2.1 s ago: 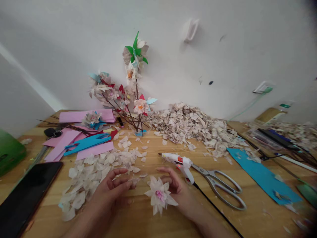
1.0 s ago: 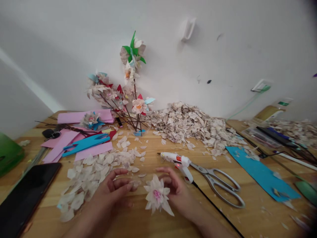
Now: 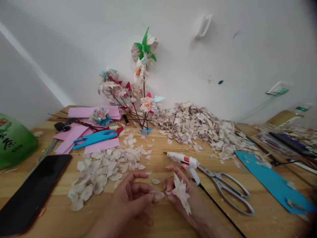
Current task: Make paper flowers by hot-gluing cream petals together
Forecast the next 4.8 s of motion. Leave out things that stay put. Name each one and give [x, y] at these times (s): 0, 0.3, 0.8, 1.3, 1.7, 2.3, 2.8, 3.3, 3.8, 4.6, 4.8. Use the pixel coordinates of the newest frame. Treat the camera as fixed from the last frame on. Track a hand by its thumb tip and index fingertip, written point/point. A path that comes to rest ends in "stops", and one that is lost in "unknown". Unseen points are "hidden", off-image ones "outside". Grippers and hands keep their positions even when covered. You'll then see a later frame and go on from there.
cream paper flower with pink center: [180, 192] [178, 197] [175, 200] [174, 202] [172, 199] [167, 192] [167, 189] [169, 179] [166, 182] stops
cream petal: [158, 196] [163, 201] [163, 202] [162, 204] [161, 200] [156, 190] hidden hidden hidden hidden hidden
left hand: [157, 194]/[146, 177] [166, 200]/[152, 181] [164, 200]/[150, 183] [165, 200]/[151, 183] [157, 193]/[149, 182] [151, 189]/[147, 175] [146, 198]/[147, 173] [158, 192]/[138, 159] [164, 178]/[139, 149] [161, 184]/[155, 151] [160, 184]/[156, 152]
right hand: [166, 193]/[168, 170] [168, 196]/[164, 172] [169, 202]/[165, 175] [161, 207]/[163, 176] [163, 199]/[166, 174] [161, 194]/[169, 171] [162, 193]/[169, 169] [164, 189]/[167, 172] [165, 201]/[164, 176] stops

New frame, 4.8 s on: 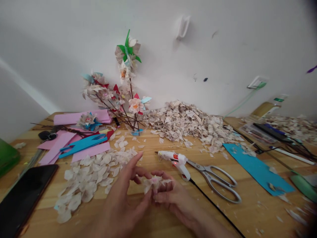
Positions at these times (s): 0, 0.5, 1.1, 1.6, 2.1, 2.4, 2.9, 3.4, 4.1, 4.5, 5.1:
cream paper flower with pink center: [156, 183] [155, 185] [155, 185] [155, 185] [155, 187] [155, 186] [153, 195] [146, 196] [141, 195] stops
left hand: [147, 185]/[142, 153] [145, 188]/[142, 156] [146, 188]/[143, 156] [147, 188]/[144, 157] [147, 189]/[145, 157] [146, 190]/[144, 157] [127, 179]/[135, 154] [119, 170]/[117, 164] [110, 159]/[107, 159] [106, 158]/[102, 166] [106, 161]/[110, 155]
right hand: [153, 201]/[154, 175] [153, 202]/[152, 177] [155, 203]/[150, 178] [155, 204]/[150, 179] [154, 205]/[149, 179] [155, 204]/[150, 179] [149, 198]/[157, 166] [155, 198]/[149, 168] [168, 200]/[154, 166] [166, 185]/[160, 165] [150, 181]/[142, 169]

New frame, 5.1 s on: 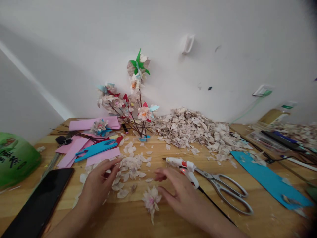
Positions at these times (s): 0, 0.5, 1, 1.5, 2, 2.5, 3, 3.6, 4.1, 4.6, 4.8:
left hand: [120, 166]/[122, 161] [117, 172]/[115, 179] [115, 176]/[117, 180] [117, 175]/[116, 178] [116, 174]/[116, 168] [119, 177]/[118, 168] [116, 176]/[116, 167] [119, 181]/[122, 166] [123, 187]/[131, 166] [120, 182]/[124, 165] [120, 183]/[124, 165]
right hand: [162, 187]/[154, 174] [143, 179]/[134, 173] [139, 180]/[130, 172] [143, 166]/[138, 153] [139, 168]/[136, 151] [144, 173]/[135, 157] [140, 168]/[130, 160] [144, 167]/[134, 157] [147, 167]/[135, 158] [146, 168]/[136, 157] [145, 168]/[134, 162]

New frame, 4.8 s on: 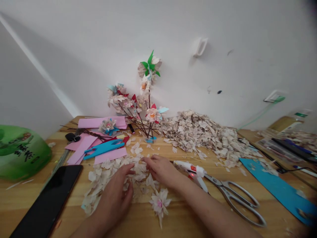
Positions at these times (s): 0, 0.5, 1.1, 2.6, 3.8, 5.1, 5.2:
white hot glue gun: [193, 169] [193, 169] [193, 169] [192, 171] [184, 193] [183, 195] [183, 196]
cream petal: hidden [144, 166] [141, 176] [144, 187] [147, 189] stops
left hand: [128, 183]/[133, 165] [134, 178]/[130, 167] [135, 176]/[128, 172] [143, 183]/[134, 174] [145, 186]/[136, 177] stops
right hand: [152, 170]/[141, 163] [148, 172]/[149, 158] [146, 181]/[148, 162] [199, 181]/[198, 164] [176, 203]/[173, 200] [176, 205]/[176, 204] [176, 205]/[176, 204]

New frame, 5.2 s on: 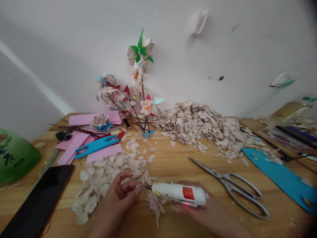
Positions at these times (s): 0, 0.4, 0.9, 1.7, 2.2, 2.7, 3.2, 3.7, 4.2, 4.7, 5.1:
cream paper flower with pink center: [157, 203] [157, 203] [157, 203] [157, 203] [157, 203] [164, 197] [165, 185] [161, 195] [158, 199] [159, 200] [159, 201]
white hot glue gun: [181, 194] [182, 192] [181, 192] [188, 164] stops
cream petal: [142, 188] [142, 188] [143, 187] [140, 183] [140, 183] [140, 183] [146, 192] [149, 200] hidden hidden hidden
left hand: [141, 185]/[130, 176] [141, 185]/[132, 175] [140, 185]/[131, 175] [139, 185]/[129, 174] [137, 183]/[129, 172] [136, 182]/[127, 172] [144, 192]/[133, 181] [149, 199]/[139, 187] [148, 201]/[141, 188] [143, 192]/[143, 184] [144, 196]/[145, 184]
right hand: [172, 205]/[173, 203] [172, 204]/[173, 203] [173, 203]/[174, 203] [181, 169]/[182, 157] [172, 198]/[166, 167] [163, 192]/[172, 163] [165, 188]/[176, 162] [168, 197]/[173, 167] [168, 199]/[174, 171] [169, 200]/[175, 173] [170, 200]/[173, 176]

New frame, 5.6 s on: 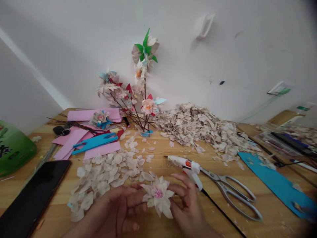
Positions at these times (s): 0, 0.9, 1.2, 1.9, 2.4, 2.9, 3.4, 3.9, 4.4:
cream paper flower with pink center: [158, 194] [152, 198] [151, 199] [152, 204] [154, 206] [152, 202] [150, 206] [146, 201] [146, 201]
left hand: [136, 190]/[143, 185] [152, 199]/[137, 177] [151, 201]/[136, 178] [147, 203]/[134, 171] [137, 180]/[144, 178] [133, 175]/[138, 177] [131, 171]/[127, 169] stops
right hand: [165, 197]/[172, 176] [153, 216]/[157, 185] [152, 220]/[156, 185] [155, 210]/[164, 181] [161, 208]/[162, 181] [158, 204]/[159, 179] [160, 206]/[156, 177] [165, 201]/[160, 176] [172, 195]/[168, 175]

